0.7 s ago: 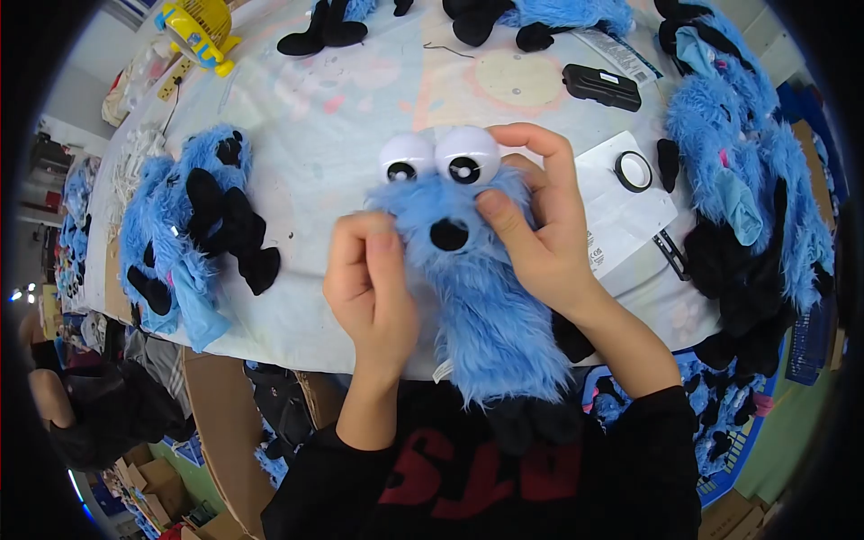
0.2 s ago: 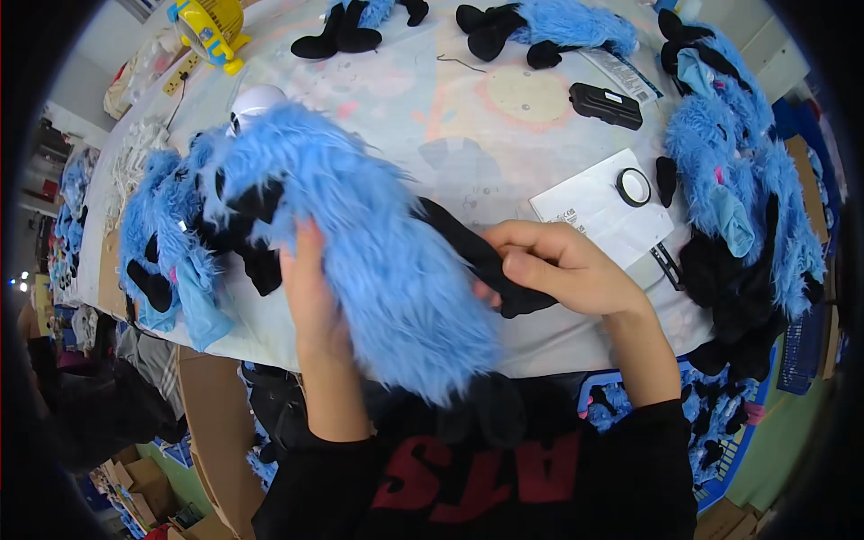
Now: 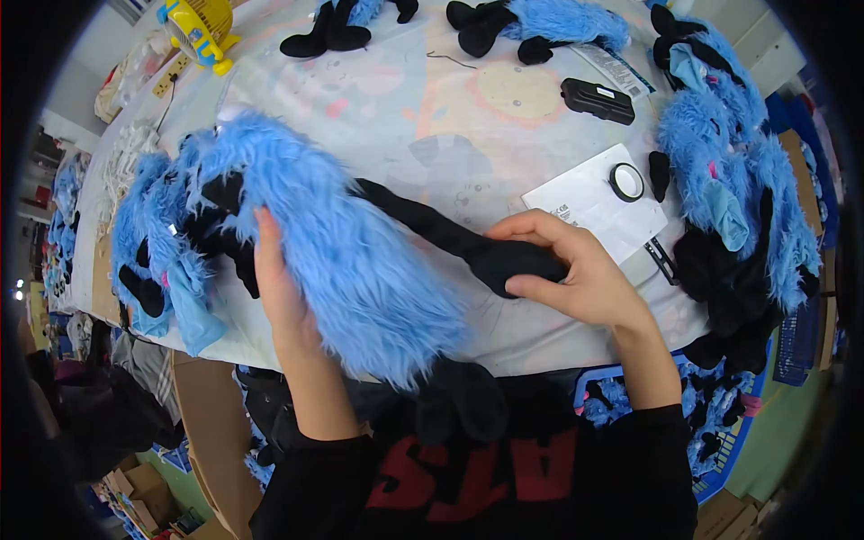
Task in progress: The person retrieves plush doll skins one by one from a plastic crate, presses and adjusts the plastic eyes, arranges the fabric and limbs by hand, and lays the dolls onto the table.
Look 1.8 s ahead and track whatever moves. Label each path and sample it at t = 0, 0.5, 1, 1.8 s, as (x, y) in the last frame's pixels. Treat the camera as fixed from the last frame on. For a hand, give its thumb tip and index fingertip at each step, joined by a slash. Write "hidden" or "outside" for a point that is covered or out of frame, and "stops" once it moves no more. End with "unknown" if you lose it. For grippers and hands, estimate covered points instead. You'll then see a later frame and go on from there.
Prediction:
blue furry plush doll skin: (337, 254) (348, 245) (455, 203) (451, 215)
left hand: (270, 215)/(298, 197) (274, 192)/(301, 176) (310, 186)/(347, 156) (416, 317)/(414, 316)
right hand: (516, 285)/(496, 246) (559, 292)/(542, 281) (451, 250)/(466, 170) (525, 229)/(518, 173)

